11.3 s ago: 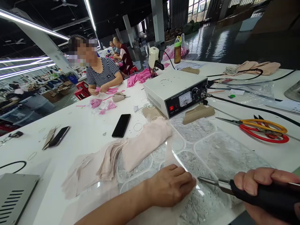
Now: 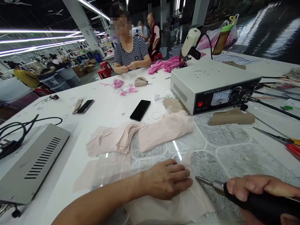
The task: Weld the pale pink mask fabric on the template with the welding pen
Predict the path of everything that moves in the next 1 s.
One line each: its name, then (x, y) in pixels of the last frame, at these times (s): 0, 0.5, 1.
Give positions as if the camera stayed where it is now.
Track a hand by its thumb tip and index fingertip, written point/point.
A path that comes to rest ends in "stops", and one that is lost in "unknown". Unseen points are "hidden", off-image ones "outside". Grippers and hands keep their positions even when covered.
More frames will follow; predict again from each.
sheer pale pink mask fabric: (173, 203) (177, 197) (180, 192)
left hand: (187, 186)/(190, 182) (183, 181)/(186, 176) (183, 180)/(186, 176)

